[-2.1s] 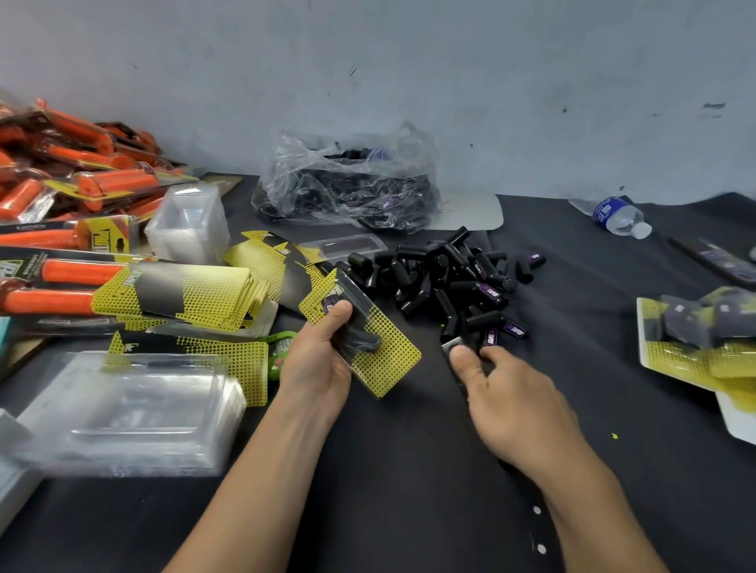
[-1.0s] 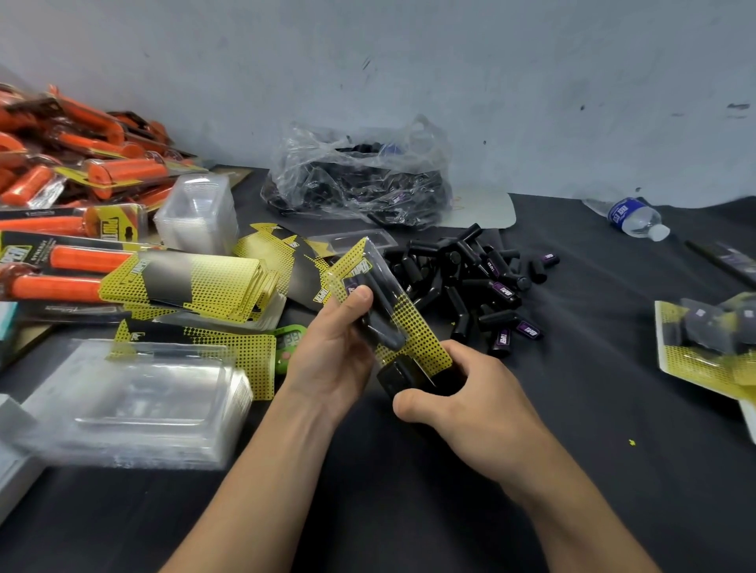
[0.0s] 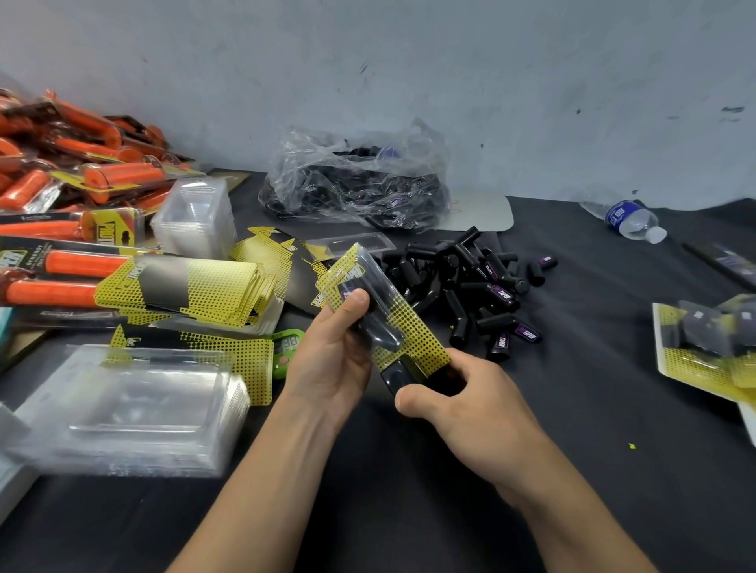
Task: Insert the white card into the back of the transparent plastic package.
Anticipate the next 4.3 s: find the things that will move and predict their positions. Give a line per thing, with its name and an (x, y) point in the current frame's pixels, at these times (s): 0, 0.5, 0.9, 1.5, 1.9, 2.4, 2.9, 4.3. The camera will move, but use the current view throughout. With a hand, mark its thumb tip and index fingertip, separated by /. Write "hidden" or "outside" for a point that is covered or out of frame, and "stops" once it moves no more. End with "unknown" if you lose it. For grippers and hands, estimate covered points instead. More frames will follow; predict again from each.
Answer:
yellow carded blister pack with black tool: (383, 317) (386, 321) (367, 329) (380, 345) (446, 289) (458, 292) (388, 321) (684, 341)
black stapler: (430, 390) (435, 396) (481, 395) (501, 398) stops
left hand: (369, 296)/(379, 283) (372, 299)/(381, 289) (354, 296)/(357, 288) (393, 314)/(394, 308) (404, 300)/(427, 339) (399, 321)/(410, 323) (358, 297)/(375, 290) (583, 396)/(615, 387)
right hand: (403, 395)/(418, 385) (406, 391)/(416, 386) (451, 343)/(447, 359) (398, 380)/(392, 379) (423, 342)/(414, 332) (438, 337)/(431, 326) (416, 378)/(395, 340) (650, 364)/(627, 375)

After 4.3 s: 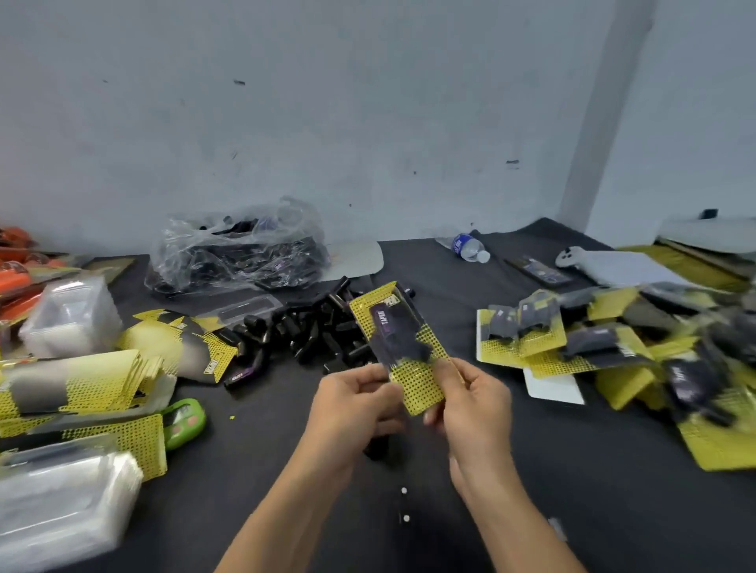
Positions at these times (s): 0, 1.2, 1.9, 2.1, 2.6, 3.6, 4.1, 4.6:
yellow carded blister pack with black tool: (402, 346) (474, 390) stops
clear plastic blister shell: (53, 484) (53, 484) (39, 456) (32, 451) (27, 446) (249, 399) stops
yellow and black card with white back: (59, 384) (59, 384) (59, 384) (59, 384) (59, 384) (59, 384) (49, 396) (187, 338)
left hand: (399, 392)/(414, 380) (233, 362)/(243, 342) outside outside outside (249, 398)/(252, 370) unknown
right hand: (435, 359)/(419, 371) (271, 391)/(252, 391) (68, 447)/(53, 435) (59, 443)/(55, 438) (69, 451)/(54, 466) (224, 366)/(221, 373) (105, 400)/(74, 398) (236, 334)/(228, 330)

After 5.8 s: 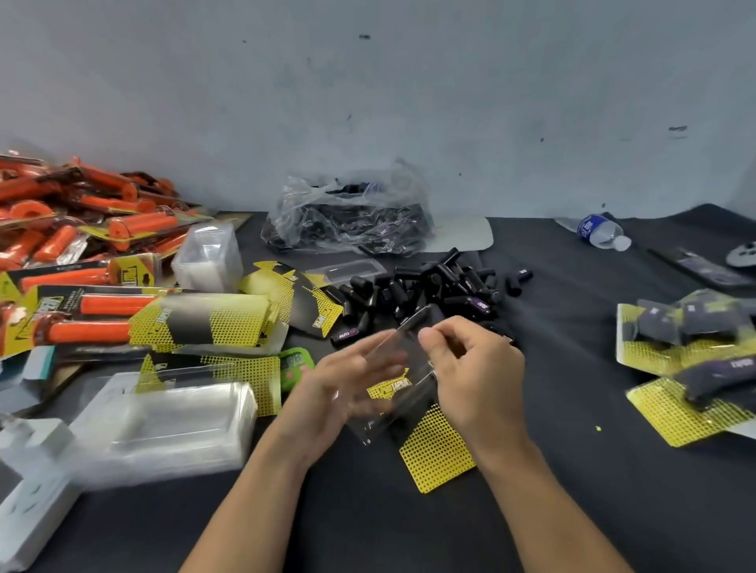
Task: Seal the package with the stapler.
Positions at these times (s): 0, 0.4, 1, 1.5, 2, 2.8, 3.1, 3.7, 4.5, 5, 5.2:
clear plastic blister shell: (396, 376) (384, 343) (369, 350) (382, 354) (382, 364) (347, 336) (340, 334) (338, 330) (378, 334) (373, 342) (377, 341)
yellow and black card with white back: (419, 431) (419, 431) (419, 431) (419, 431) (419, 431) (397, 414) (391, 416) (370, 436) (396, 409) (398, 414) (403, 409)
black angled tool with purple label: (496, 336) (496, 336) (487, 335) (449, 334) (396, 364) (347, 334) (340, 332) (337, 327) (379, 319) (367, 335) (369, 336)
left hand: (376, 360)/(395, 331) (374, 353)/(388, 318) (354, 334)/(393, 330) (363, 340)/(400, 336) (383, 349)/(414, 348) (338, 334)/(364, 321) (329, 333)/(354, 318) (327, 330)/(354, 316) (352, 343)/(357, 334) (345, 357)/(356, 354) (353, 369)/(353, 352)
right hand: (427, 326)/(428, 344) (417, 342)/(409, 331) (498, 344)/(493, 332) (466, 302)/(470, 296) (393, 325)/(414, 335) (376, 427)/(401, 387) (389, 438)/(399, 400) (380, 407)/(373, 437) (415, 390)/(411, 405) (423, 393)/(424, 413) (428, 392)/(433, 414)

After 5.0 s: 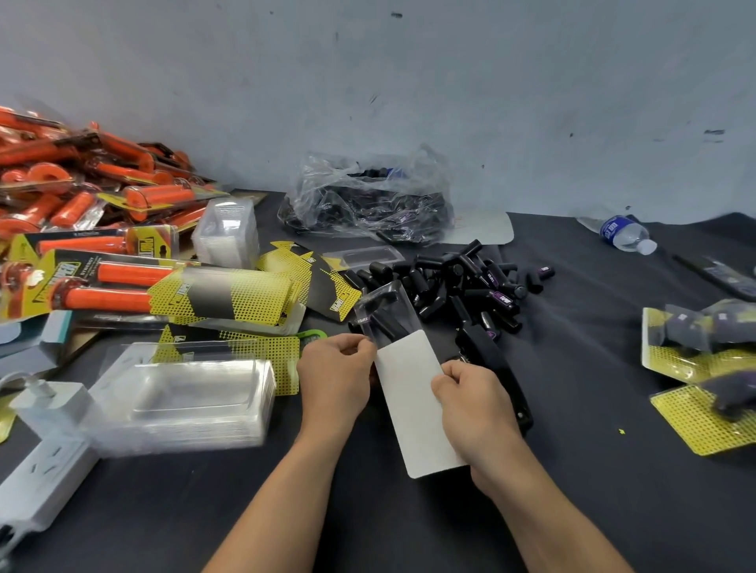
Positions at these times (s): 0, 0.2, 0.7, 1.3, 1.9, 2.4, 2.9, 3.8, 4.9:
clear plastic blister shell: (395, 328) (399, 328) (400, 327) (400, 326) (400, 339) (390, 331) (381, 341) (385, 369) (380, 365)
yellow and black card with white back: (419, 403) (425, 398) (419, 403) (417, 400) (415, 392) (403, 375) (397, 388) (389, 377) (380, 372)
black angled tool with purple label: (389, 321) (391, 322) (394, 318) (394, 317) (391, 314) hidden hidden hidden (378, 360)
left hand: (365, 342)/(377, 340) (373, 354)/(374, 338) (390, 377)/(376, 310) (391, 382)/(379, 314) (401, 344)/(381, 328) (374, 325)/(376, 360) (336, 336)/(349, 343) (352, 330)/(343, 309) (375, 358)/(404, 306)
right hand: (444, 383)/(445, 404) (449, 383)/(456, 405) (443, 383)/(448, 403) (444, 378)/(456, 402) (432, 358)/(450, 409) (420, 407)/(403, 387) (412, 415)/(401, 408) (411, 378)/(449, 412) (392, 411)/(387, 409)

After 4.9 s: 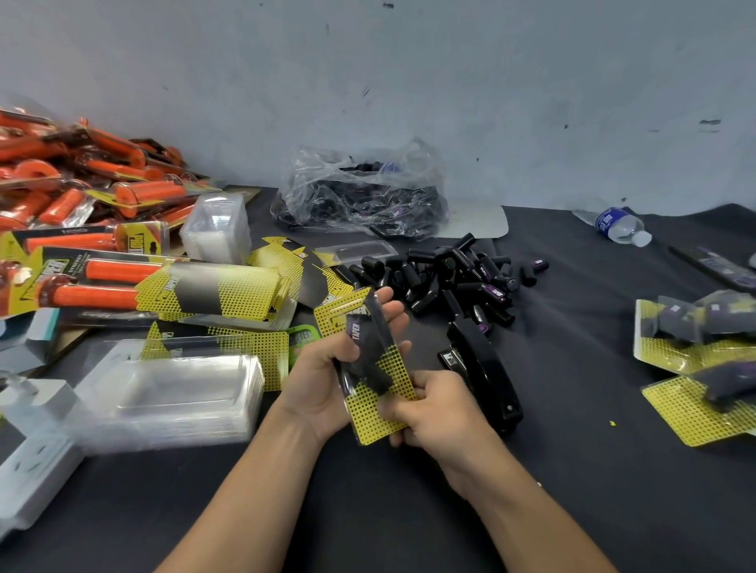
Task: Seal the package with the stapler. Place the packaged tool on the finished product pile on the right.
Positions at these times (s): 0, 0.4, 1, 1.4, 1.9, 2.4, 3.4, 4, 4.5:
black stapler: (482, 372) (482, 372) (472, 365) (439, 376) (409, 398) (407, 388) (430, 398) (474, 376) (474, 376)
clear plastic blister shell: (369, 359) (391, 347) (372, 343) (354, 329) (356, 315) (363, 316) (362, 323) (371, 337) (395, 324)
yellow and black card with white back: (367, 366) (391, 350) (373, 347) (354, 331) (357, 318) (364, 319) (362, 327) (371, 340) (395, 327)
black angled tool with purple label: (367, 354) (384, 342) (366, 340) (346, 325) (347, 315) (354, 317) (352, 323) (366, 332) (387, 315)
left hand: (364, 353)/(393, 299) (369, 314)/(406, 320) (359, 325)/(370, 318) (330, 312)/(347, 300) (329, 300)/(346, 282) (335, 305)/(354, 287) (336, 308)/(350, 295) (358, 318)/(371, 308) (362, 305)/(390, 302)
right hand: (382, 405)/(377, 403) (399, 398)/(395, 370) (469, 337)/(474, 355) (411, 397)/(442, 330) (401, 441)/(393, 371) (390, 423)/(392, 363) (408, 402)/(396, 378) (408, 352)/(413, 319) (404, 363)/(396, 362)

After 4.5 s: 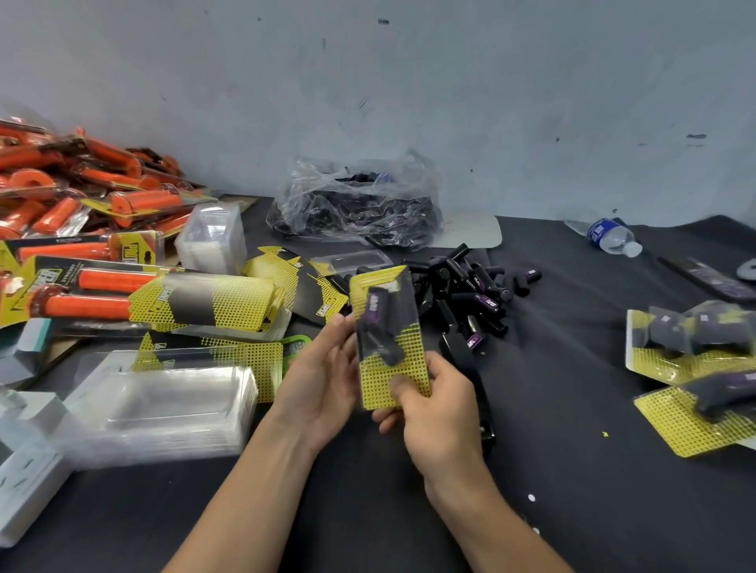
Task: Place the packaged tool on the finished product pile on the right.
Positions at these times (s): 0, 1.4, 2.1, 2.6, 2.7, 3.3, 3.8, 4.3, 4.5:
clear plastic blister shell: (389, 336) (412, 309) outside outside outside hidden hidden hidden hidden
yellow and black card with white back: (389, 338) (412, 311) outside outside outside hidden hidden hidden hidden
black angled tool with purple label: (380, 326) (400, 298) outside outside outside hidden hidden hidden hidden
clear plastic blister shell: (180, 402) (180, 402) (180, 402) (180, 402) (180, 402) (189, 398) (174, 384) (141, 330) (158, 341)
yellow and black card with white back: (201, 300) (201, 300) (201, 300) (201, 300) (201, 300) (182, 296) (184, 299) (272, 250) (278, 271)
left hand: (355, 316)/(383, 313) (399, 362)/(404, 355) outside (558, 387)/(610, 376) (493, 359)/(523, 356) (177, 410)/(185, 379) (125, 400)/(171, 373) (122, 344)/(144, 333) (140, 359)/(155, 348)
right hand: (398, 374)/(389, 373) (435, 331)/(420, 365) outside (623, 410)/(601, 386) (528, 376)/(506, 353) (224, 325)/(203, 287) (242, 294)/(226, 298) (310, 264)/(302, 255) (258, 293)/(243, 312)

